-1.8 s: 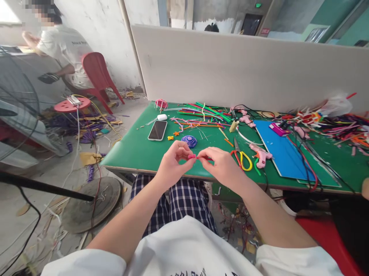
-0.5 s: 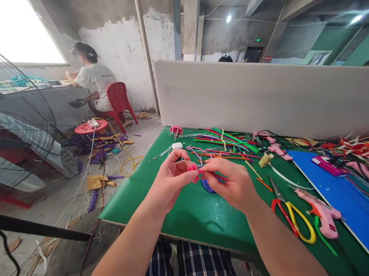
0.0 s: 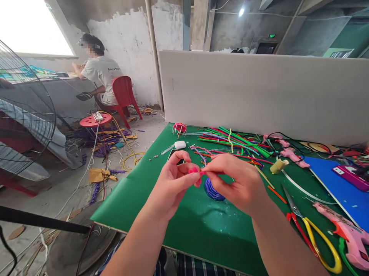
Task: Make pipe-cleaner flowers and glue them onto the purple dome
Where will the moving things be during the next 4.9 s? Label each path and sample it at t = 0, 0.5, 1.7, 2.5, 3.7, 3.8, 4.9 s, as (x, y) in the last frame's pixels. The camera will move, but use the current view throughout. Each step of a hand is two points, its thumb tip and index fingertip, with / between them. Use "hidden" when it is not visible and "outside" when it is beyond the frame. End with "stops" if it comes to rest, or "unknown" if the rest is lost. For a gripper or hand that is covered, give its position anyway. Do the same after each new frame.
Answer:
hot pink pipe-cleaner flower: (195, 170) (194, 169) (194, 161) (194, 161) (198, 166) stops
long hot pink pipe cleaner: hidden hidden (227, 216) (192, 192) (142, 192) (148, 187) (141, 195)
left hand: (201, 173)/(189, 163) (198, 170)/(188, 163) (193, 167)/(195, 160) (192, 162)/(194, 160) (202, 170)/(190, 163) (203, 170)/(192, 159) (199, 169)/(197, 167)
right hand: (210, 173)/(203, 175) (206, 170)/(197, 170) (197, 168)/(195, 160) (193, 167)/(197, 169) (204, 169)/(200, 170) (205, 168)/(201, 169) (201, 166)/(198, 167)

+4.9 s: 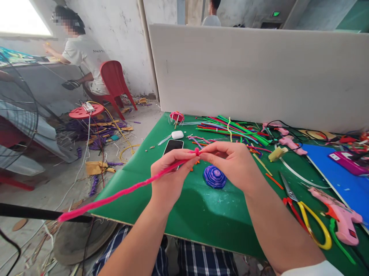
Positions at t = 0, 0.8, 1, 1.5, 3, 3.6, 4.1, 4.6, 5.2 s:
long hot pink pipe cleaner: (133, 189) (139, 154) (144, 152) (148, 153) (134, 165) (133, 162) (135, 155) (140, 171) (177, 212)
left hand: (197, 158)/(195, 156) (198, 158)/(182, 154) (198, 157)/(182, 154) (199, 157)/(182, 153) (190, 152)/(185, 150) (188, 153)/(181, 152) (187, 151)/(183, 148) (189, 156)/(188, 153) (190, 160)/(193, 155)
right hand: (200, 155)/(197, 156) (200, 156)/(199, 161) (200, 155)/(198, 160) (201, 154)/(199, 159) (198, 150)/(195, 149) (195, 151)/(195, 149) stops

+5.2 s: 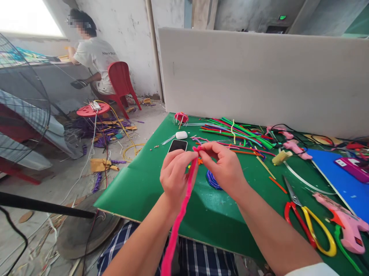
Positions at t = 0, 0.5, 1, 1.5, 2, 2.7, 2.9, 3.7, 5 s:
hot pink pipe-cleaner flower: (196, 151) (207, 152) (224, 177) (228, 185) (234, 195) (252, 216) (255, 219) (259, 221) (256, 201)
long hot pink pipe cleaner: (183, 209) (233, 210) (248, 274) (246, 250) (270, 275) outside outside (290, 230) (313, 206)
red and yellow scissors: (302, 212) (302, 212) (302, 212) (299, 210) (337, 239) (314, 263) (316, 264) (302, 264) (282, 201)
left hand: (196, 160)/(200, 154) (204, 158)/(203, 149) (228, 184)/(229, 175) (232, 191)/(234, 185) (240, 201)/(235, 196) (257, 224)/(252, 223) (260, 226)/(257, 223) (264, 230)/(257, 226) (259, 208)/(254, 205)
right hand: (200, 152)/(197, 152) (208, 153)/(206, 151) (224, 180)/(221, 178) (303, 227)/(309, 222) (333, 252)/(347, 249) outside/(330, 258) outside/(332, 260) (308, 275)/(316, 270) (282, 203)/(278, 196)

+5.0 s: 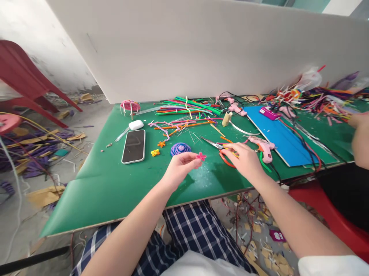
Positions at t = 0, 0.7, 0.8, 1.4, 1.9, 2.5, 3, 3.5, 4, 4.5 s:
hot pink pipe-cleaner flower: (201, 156) (199, 157) (199, 157) (199, 157) (199, 158) (197, 160) (196, 162) (200, 167) (197, 167) (193, 168)
left hand: (203, 160)/(202, 160) (202, 162)/(201, 161) (202, 161)/(201, 162) (199, 161)/(200, 162) (190, 151)/(194, 157) (198, 162)/(193, 151) (198, 163)/(191, 156) (199, 167)/(200, 160) (196, 167)/(198, 168) (190, 167)/(191, 171)
right hand: (223, 151)/(222, 147) (201, 156)/(199, 158) (201, 156)/(200, 159) (200, 159)/(198, 159) (202, 158)/(199, 158) (202, 160)/(199, 157) (198, 162)/(198, 164) (200, 165)/(201, 168) (196, 168)/(198, 169) (193, 170)/(193, 173)

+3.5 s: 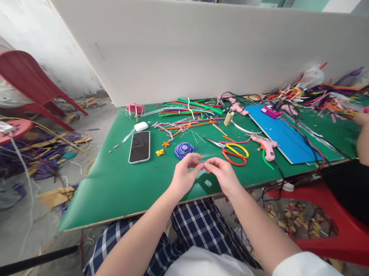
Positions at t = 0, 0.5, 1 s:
left hand: (203, 165)/(203, 159) (201, 165)/(202, 166) (195, 165)/(195, 169)
right hand: (204, 163)/(205, 166) (200, 166)/(202, 167) (197, 167)/(198, 171)

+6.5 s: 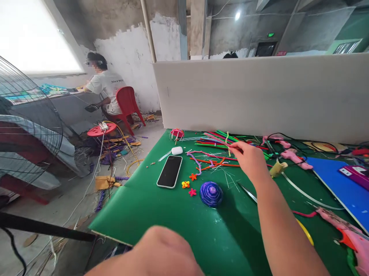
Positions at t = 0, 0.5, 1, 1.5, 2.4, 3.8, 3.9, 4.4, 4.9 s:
short pink pipe cleaner: (228, 146) (198, 170) (194, 168) (197, 166) (189, 171) (190, 174) stops
right hand: (229, 149)/(228, 150) (203, 169)/(201, 171) (199, 171)/(199, 174) (198, 159)/(199, 161) (192, 172)/(187, 173) (190, 165)/(191, 167) (190, 165)/(192, 167) (192, 169)/(190, 171) (195, 171)/(196, 176)

